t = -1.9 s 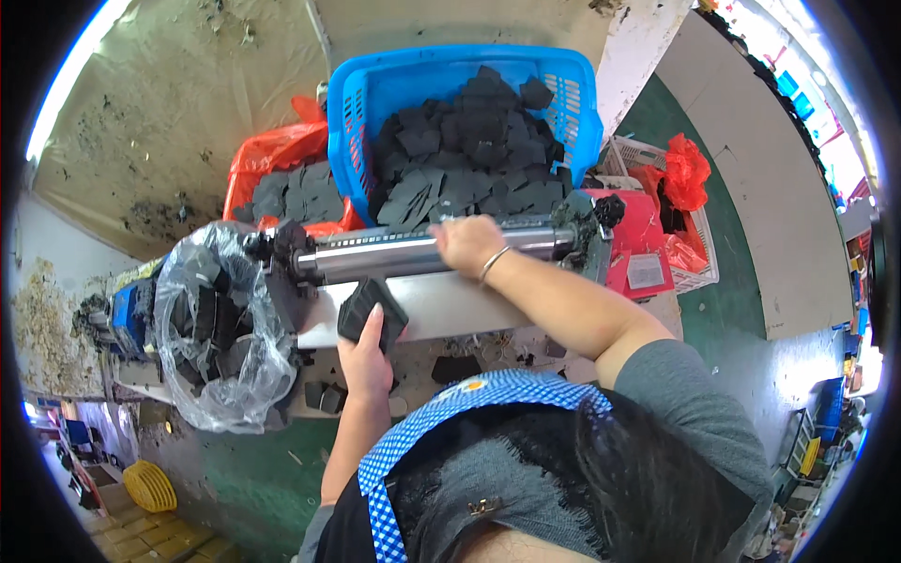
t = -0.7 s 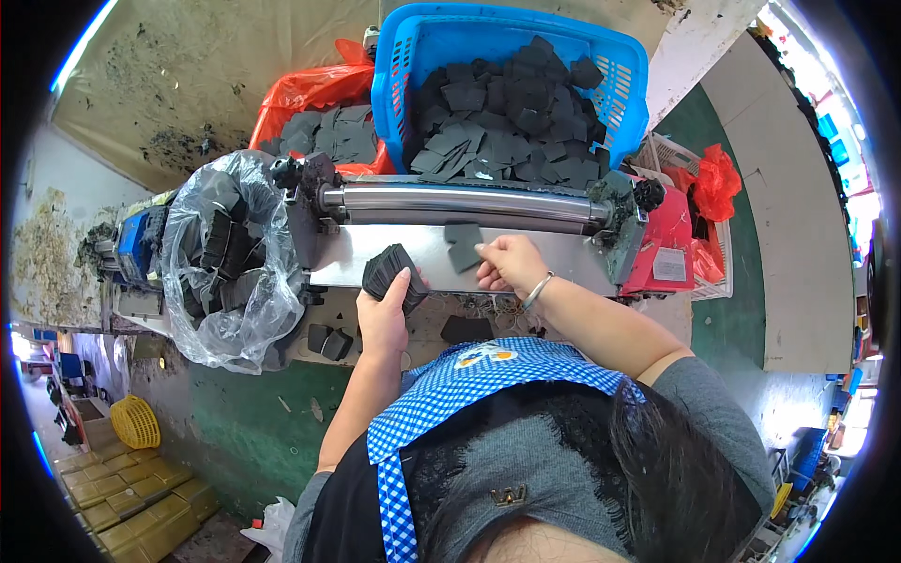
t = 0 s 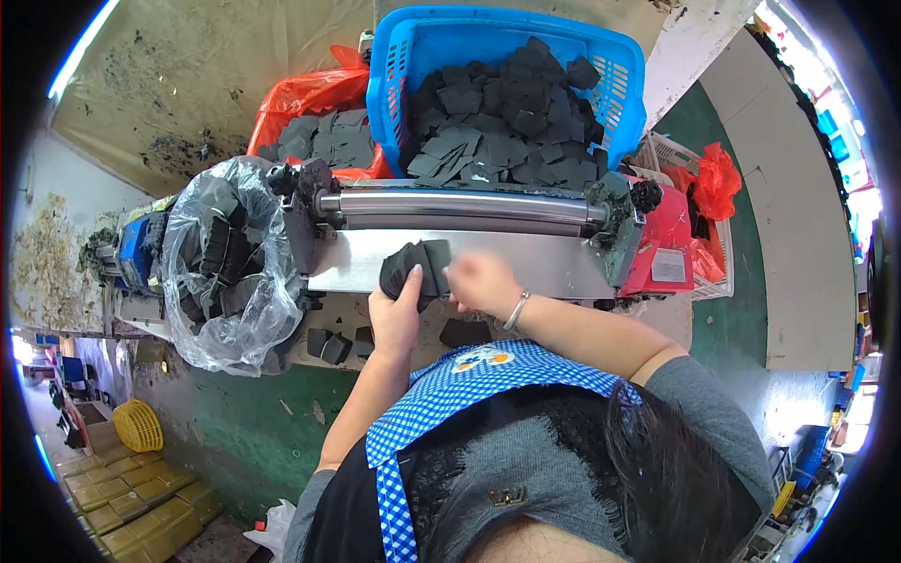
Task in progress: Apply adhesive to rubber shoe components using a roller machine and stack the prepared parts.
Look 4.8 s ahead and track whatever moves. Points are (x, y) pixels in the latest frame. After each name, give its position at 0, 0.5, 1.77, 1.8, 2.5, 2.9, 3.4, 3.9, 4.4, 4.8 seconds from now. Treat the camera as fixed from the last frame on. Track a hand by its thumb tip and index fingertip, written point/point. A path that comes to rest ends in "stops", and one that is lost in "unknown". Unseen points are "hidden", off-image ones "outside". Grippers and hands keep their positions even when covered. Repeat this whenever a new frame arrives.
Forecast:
right hand: (453, 261)/(458, 277) (443, 276)/(451, 277) (439, 276)/(450, 268) (440, 275)/(449, 269) (456, 263)/(462, 264) (478, 239)/(475, 250) (439, 287)/(438, 283) (463, 256)/(464, 275) (438, 286)/(444, 267) (443, 275)/(445, 277)

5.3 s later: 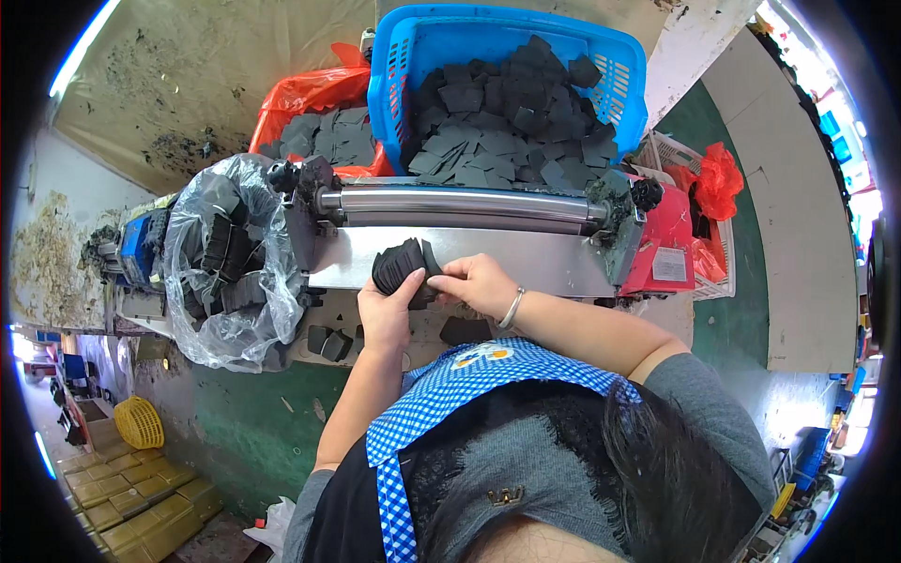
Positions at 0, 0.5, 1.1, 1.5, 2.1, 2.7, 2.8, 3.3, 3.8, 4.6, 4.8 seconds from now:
black rubber piece: hidden hidden hidden hidden hidden (436, 266) (455, 248) hidden hidden hidden hidden
left hand: (421, 273)/(412, 261) (424, 269)/(417, 256) (417, 267)/(410, 257) (424, 276)/(420, 264) (427, 272)/(421, 263) (430, 275)/(428, 270) (425, 276)/(421, 270) (423, 268)/(420, 263) (424, 264)/(424, 259) (428, 275)/(428, 271) (425, 273)/(424, 267)
right hand: (434, 282)/(439, 288) (443, 267)/(442, 277) (477, 233)/(474, 250) (434, 288)/(436, 275) (442, 277)/(447, 282) (445, 272)/(446, 285) (472, 242)/(464, 259) (480, 235)/(476, 251) (462, 256)/(461, 272) (443, 291)/(438, 264) (444, 287)/(435, 274)

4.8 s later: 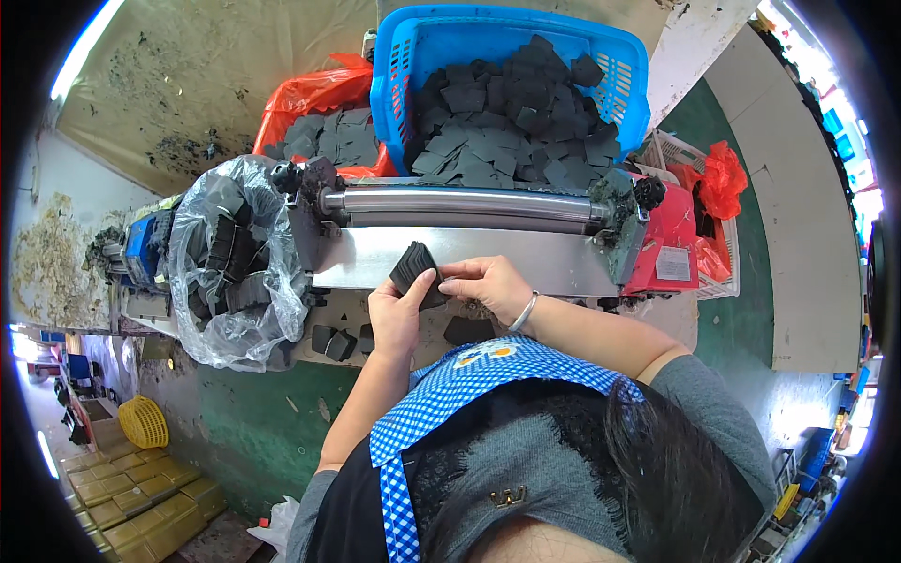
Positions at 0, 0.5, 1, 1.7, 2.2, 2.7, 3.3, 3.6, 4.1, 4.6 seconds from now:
right hand: (447, 286)/(438, 273) (477, 241)/(472, 248) (463, 260)/(459, 265) (457, 264)/(455, 273) (447, 283)/(445, 277) (450, 271)/(446, 277) (453, 273)/(453, 273) (467, 250)/(469, 254) (454, 271)/(453, 273) (475, 241)/(472, 252)

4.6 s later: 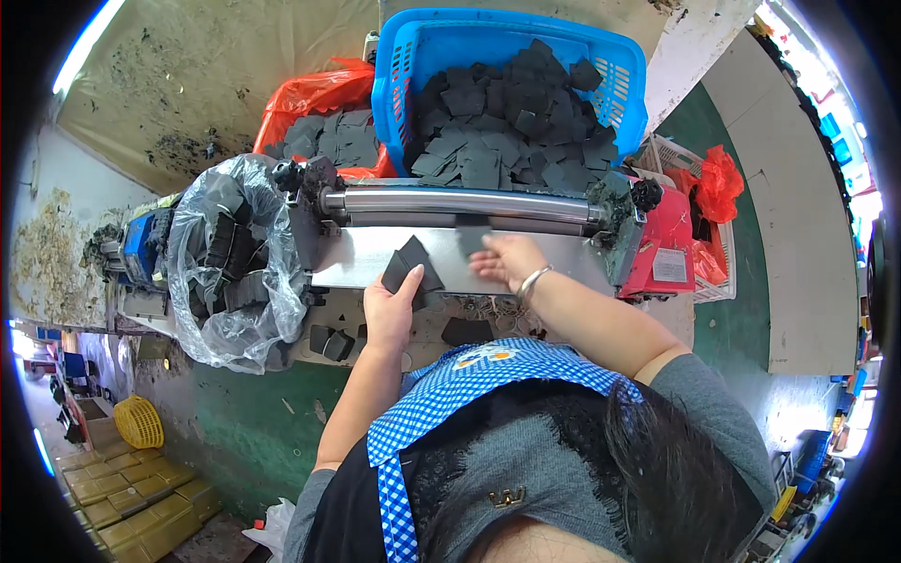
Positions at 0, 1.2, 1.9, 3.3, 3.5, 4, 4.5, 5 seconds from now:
stack of black rubber pieces: (466, 332) (466, 332) (465, 340) (410, 273) (403, 278) (412, 276) (414, 281) (405, 275)
left hand: (425, 268)/(427, 267) (445, 328)/(436, 327) (461, 357)/(450, 329) (421, 277)/(419, 266) (420, 277)/(419, 267) (430, 277)/(427, 267) (422, 277)/(428, 270) (421, 274)/(421, 266)
right hand: (473, 243)/(471, 253) (510, 230)/(503, 243) (500, 314)/(501, 298) (459, 250)/(461, 260) (452, 268)/(454, 274) (444, 280)/(446, 280) (456, 270)/(456, 275) (480, 244)/(480, 254)

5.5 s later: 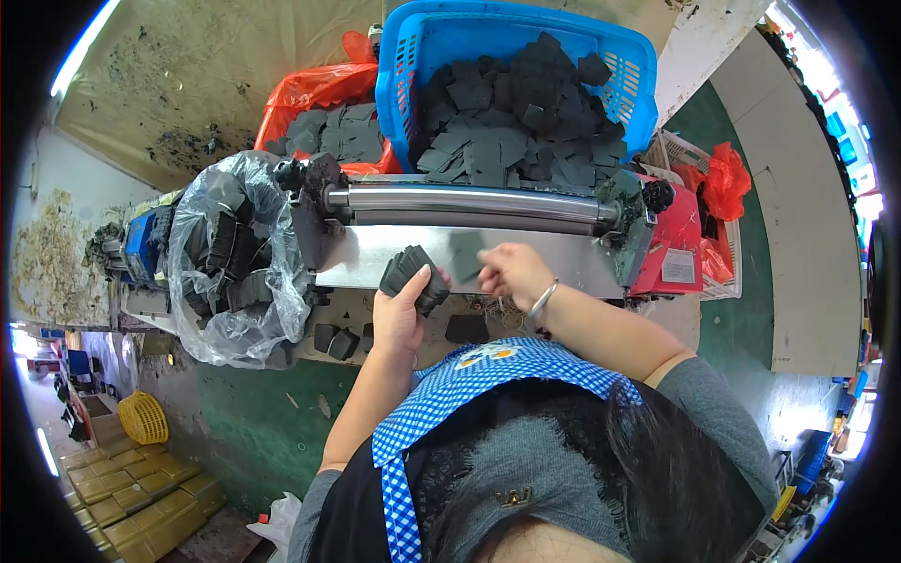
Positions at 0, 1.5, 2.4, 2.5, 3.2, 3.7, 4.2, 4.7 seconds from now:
right hand: (478, 254)/(480, 265) (459, 261)/(467, 274) (454, 281)/(455, 275) (461, 271)/(461, 277) (491, 234)/(491, 248) (488, 239)/(486, 249) (494, 235)/(492, 246) (479, 243)/(480, 253)

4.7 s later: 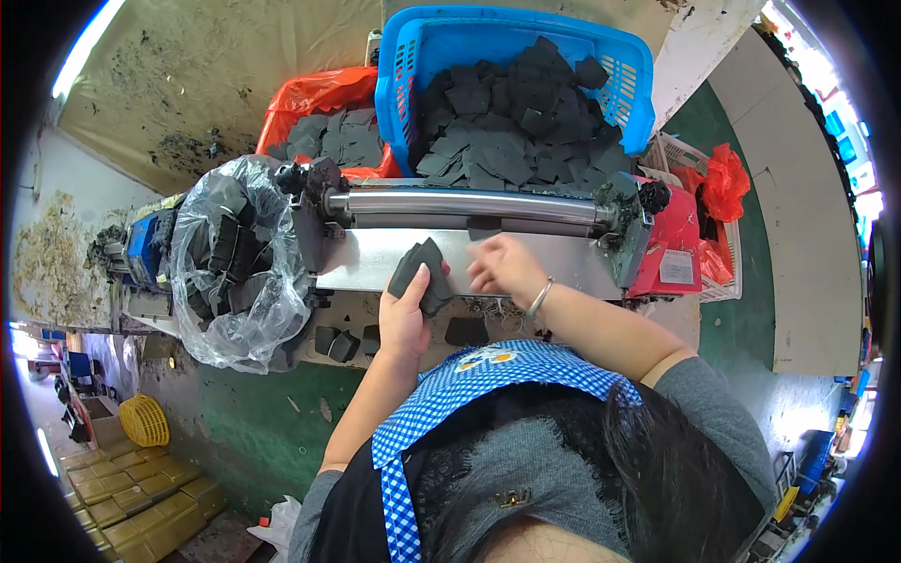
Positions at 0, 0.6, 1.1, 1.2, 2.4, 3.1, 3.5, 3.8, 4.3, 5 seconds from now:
left hand: (425, 267)/(431, 259) (418, 270)/(429, 269) (427, 280)/(427, 272) (419, 278)/(418, 271) (428, 285)/(430, 280) (421, 274)/(419, 272) (429, 273)/(434, 275) (424, 276)/(427, 277) (433, 274)/(436, 275) (426, 273)/(424, 266)
right hand: (477, 246)/(479, 255) (473, 256)/(476, 259) (447, 290)/(444, 278) (464, 267)/(460, 276) (447, 287)/(446, 283) (483, 237)/(475, 247) (441, 281)/(440, 290) (470, 249)/(467, 264) (451, 271)/(451, 282) (469, 262)/(472, 255)

